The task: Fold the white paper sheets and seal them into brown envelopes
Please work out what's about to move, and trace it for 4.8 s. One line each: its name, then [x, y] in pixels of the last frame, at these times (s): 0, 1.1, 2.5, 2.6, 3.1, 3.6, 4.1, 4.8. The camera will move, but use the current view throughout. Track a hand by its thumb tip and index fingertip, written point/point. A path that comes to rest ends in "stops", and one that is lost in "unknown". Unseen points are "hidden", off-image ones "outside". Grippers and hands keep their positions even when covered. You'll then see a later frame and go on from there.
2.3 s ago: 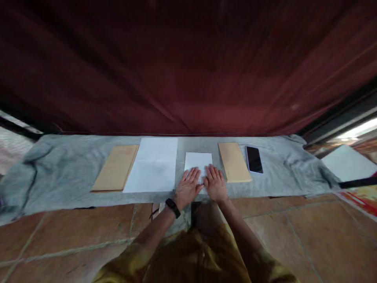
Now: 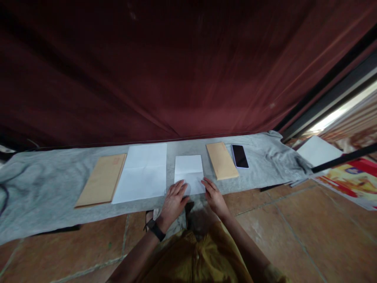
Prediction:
left hand: [187, 196]/[188, 186] [177, 185]/[173, 173] [178, 180]/[177, 172] [178, 180]/[177, 172] [178, 180]/[177, 173] [178, 180]/[178, 174] [188, 187]/[191, 178] [194, 194]/[193, 183]
right hand: [208, 192]/[200, 181] [205, 180]/[202, 179] [201, 178]/[200, 171] stops

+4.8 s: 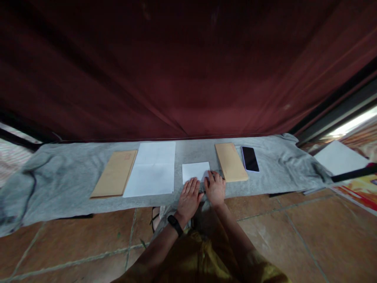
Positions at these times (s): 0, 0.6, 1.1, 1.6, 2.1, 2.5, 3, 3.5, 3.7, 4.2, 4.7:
left hand: [201, 194]/[200, 182] [199, 195]/[198, 182] [201, 195]/[196, 182] [194, 194]/[190, 183] [195, 176]/[194, 167] [195, 178]/[191, 168] [195, 179]/[191, 168] [188, 180]/[190, 170] [184, 184]/[189, 172] [183, 184]/[190, 171] [183, 181]/[190, 171]
right hand: [207, 179]/[208, 172] [196, 181]/[193, 175] [200, 177]/[199, 169] [198, 179]/[200, 168] [198, 179]/[200, 168] [199, 179]/[200, 168] [206, 179]/[202, 171] [212, 182]/[205, 170] [212, 181]/[205, 170] [200, 183]/[198, 177] [198, 182]/[194, 176]

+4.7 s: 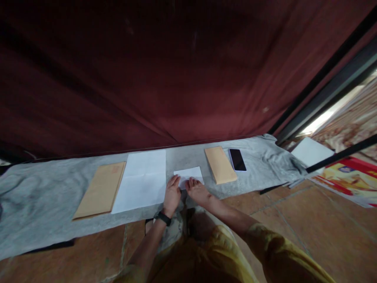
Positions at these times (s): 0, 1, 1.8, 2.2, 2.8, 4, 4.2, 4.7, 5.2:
small folded white paper sheet: [188, 178] [195, 172] [192, 177] stops
left hand: [175, 189]/[182, 177] [189, 184]/[184, 176] [180, 185]/[181, 176] [190, 196]/[190, 186] [189, 193]/[190, 182] [191, 184]/[184, 174] [187, 185]/[183, 175] stops
right hand: [191, 188]/[187, 182] [197, 182]/[198, 183] [192, 195]/[188, 185] [193, 194]/[188, 185] [194, 194]/[189, 186] [198, 183]/[199, 174] [202, 183]/[200, 175] [197, 182]/[194, 175] [195, 179]/[194, 171]

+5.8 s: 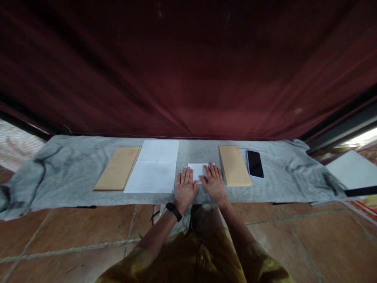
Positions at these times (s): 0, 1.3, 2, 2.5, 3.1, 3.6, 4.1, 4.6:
left hand: [196, 182]/[192, 171] [201, 200]/[196, 184] [202, 198]/[199, 183] [202, 198]/[198, 183] [202, 198]/[198, 183] [200, 199]/[196, 183] [206, 194]/[205, 182] [215, 185]/[214, 176]

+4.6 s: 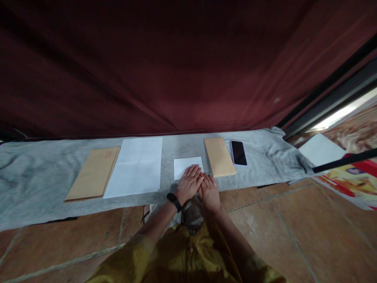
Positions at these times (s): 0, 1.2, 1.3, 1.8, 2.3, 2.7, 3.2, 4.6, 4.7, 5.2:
left hand: [202, 179]/[201, 170] [188, 174]/[186, 163] [188, 174]/[185, 163] [187, 175]/[184, 165] [185, 176]/[182, 165] [182, 178]/[179, 166] [178, 180]/[177, 168] [193, 189]/[190, 177] stops
right hand: [199, 186]/[197, 176] [199, 185]/[196, 176] [199, 185]/[196, 176] [196, 176]/[193, 169] [194, 172]/[194, 163] [194, 171]/[194, 162] [194, 171]/[194, 162] [191, 173]/[195, 162] [192, 173]/[195, 162] [197, 172]/[195, 162]

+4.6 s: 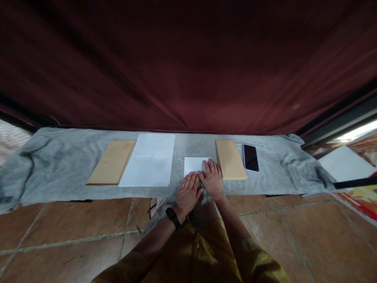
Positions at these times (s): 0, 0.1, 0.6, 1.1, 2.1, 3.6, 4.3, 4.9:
left hand: [201, 189]/[199, 176] [201, 189]/[199, 177] [200, 188]/[198, 177] [198, 174]/[200, 166] [197, 171]/[192, 161] [199, 183]/[201, 172] [200, 186]/[201, 175] [199, 189]/[197, 177]

